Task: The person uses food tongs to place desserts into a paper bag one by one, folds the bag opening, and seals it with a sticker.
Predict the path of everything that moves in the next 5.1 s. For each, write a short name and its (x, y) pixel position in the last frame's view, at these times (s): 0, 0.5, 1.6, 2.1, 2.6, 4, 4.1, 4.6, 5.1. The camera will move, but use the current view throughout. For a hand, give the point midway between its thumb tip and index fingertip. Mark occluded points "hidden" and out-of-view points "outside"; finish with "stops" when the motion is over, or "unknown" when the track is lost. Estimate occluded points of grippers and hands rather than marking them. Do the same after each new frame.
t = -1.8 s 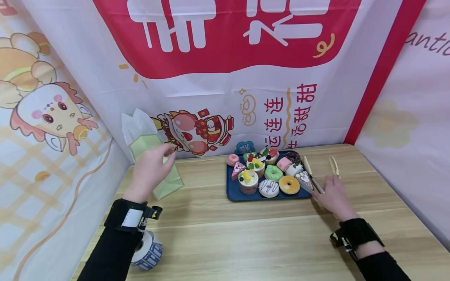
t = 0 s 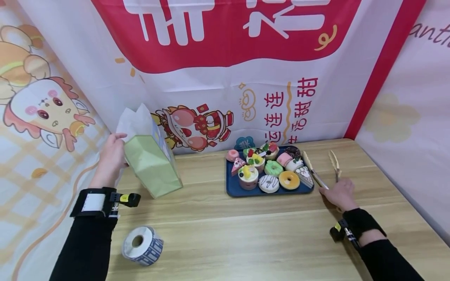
green paper bag with sky print: (150, 155) (151, 159) (159, 166) (166, 168) (173, 169) (177, 166) stops
food tongs with cream tips: (325, 172) (326, 172) (328, 165) (316, 166) (309, 170) (325, 188) stops
left hand: (120, 135) (121, 138) (126, 146) (133, 149) (140, 151) (140, 160) (141, 159) (142, 159) (155, 156)
right hand: (328, 187) (327, 189) (324, 179) (314, 179) (312, 178) (327, 198) stops

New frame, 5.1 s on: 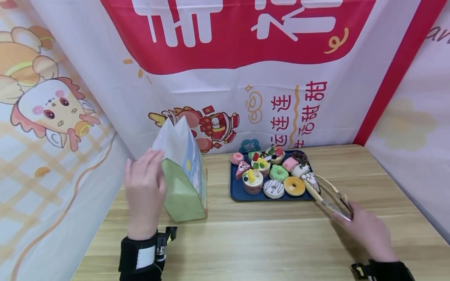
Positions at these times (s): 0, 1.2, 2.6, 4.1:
food tongs with cream tips: (332, 198) (331, 198) (331, 180) (260, 140)
white triangular cake slice: (311, 181) (311, 181) (307, 159) (233, 125)
left hand: (158, 159) (174, 177) (169, 177) (173, 180)
right hand: (336, 207) (337, 207) (337, 188) (268, 146)

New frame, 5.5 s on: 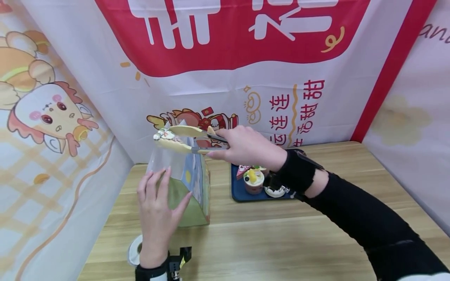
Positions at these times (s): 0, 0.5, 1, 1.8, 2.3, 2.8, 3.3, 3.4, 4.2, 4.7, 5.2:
green paper bag with sky print: (181, 176) (182, 177) (181, 177) (186, 174) (186, 173) (188, 172) (191, 175) (192, 176) (179, 170) (190, 172) (187, 174)
food tongs with cream tips: (194, 141) (212, 138) (212, 137) (221, 134) (242, 132) (269, 137) (291, 148) (293, 151) (315, 182) (319, 194) (318, 196)
white triangular cake slice: (165, 136) (187, 134) (187, 134) hidden hidden hidden hidden hidden hidden hidden hidden
left hand: (177, 181) (169, 179) (166, 187) (168, 180) (168, 178) (167, 178) (165, 178) (165, 178) (156, 174) (161, 172) (152, 171)
right hand: (209, 144) (227, 140) (228, 140) (233, 139) (256, 144) (276, 149) (299, 158) (301, 162) (325, 192) (329, 204) (328, 205)

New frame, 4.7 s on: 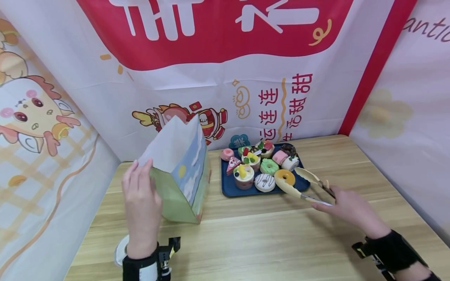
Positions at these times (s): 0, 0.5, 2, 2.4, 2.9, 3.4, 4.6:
green paper bag with sky print: (177, 170) (174, 172) (164, 173) (165, 173) (169, 171) stops
food tongs with cream tips: (307, 188) (306, 189) (311, 187) (308, 183) (297, 171) (277, 150) (222, 132)
yellow glazed donut: (285, 178) (285, 178) (291, 173) (286, 168) (276, 157) (250, 135) (190, 119)
left hand: (146, 171) (137, 170) (137, 171) (139, 170) (143, 174) (139, 179) (143, 181)
right hand: (317, 198) (315, 199) (317, 196) (315, 192) (305, 179) (284, 156) (233, 139)

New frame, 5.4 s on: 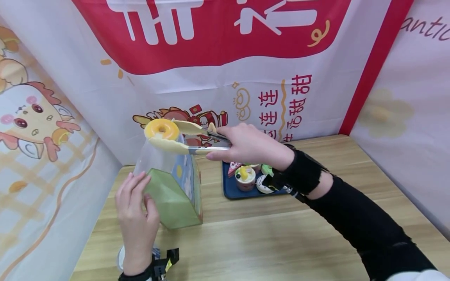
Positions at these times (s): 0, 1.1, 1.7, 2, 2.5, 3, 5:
food tongs with cream tips: (193, 140) (188, 147) (191, 147) (193, 145) (222, 140) (242, 147) (280, 183)
yellow glazed donut: (162, 130) (158, 142) (164, 145) hidden hidden hidden hidden
right hand: (208, 145) (201, 152) (205, 151) (208, 149) (233, 147) (255, 155) (290, 191)

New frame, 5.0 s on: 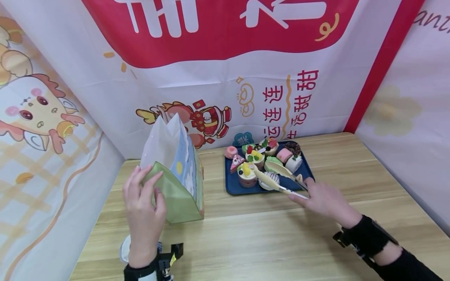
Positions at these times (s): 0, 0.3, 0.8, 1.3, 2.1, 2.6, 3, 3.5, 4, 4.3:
food tongs with cream tips: (283, 181) (287, 184) (289, 189) (289, 191) (289, 193) (291, 192) (294, 184) (293, 169) (275, 152) (260, 144)
white donut with chocolate stripes: (269, 180) (269, 180) (269, 180) (269, 180) (267, 180) (268, 178) (270, 167) (268, 151) (248, 135) (231, 127)
left hand: (155, 181) (156, 181) (156, 181) (156, 181) (157, 182) (156, 182) (153, 181) (147, 179) stops
right hand: (293, 189) (295, 195) (297, 200) (298, 200) (296, 204) (299, 202) (302, 194) (302, 178) (285, 163) (271, 157)

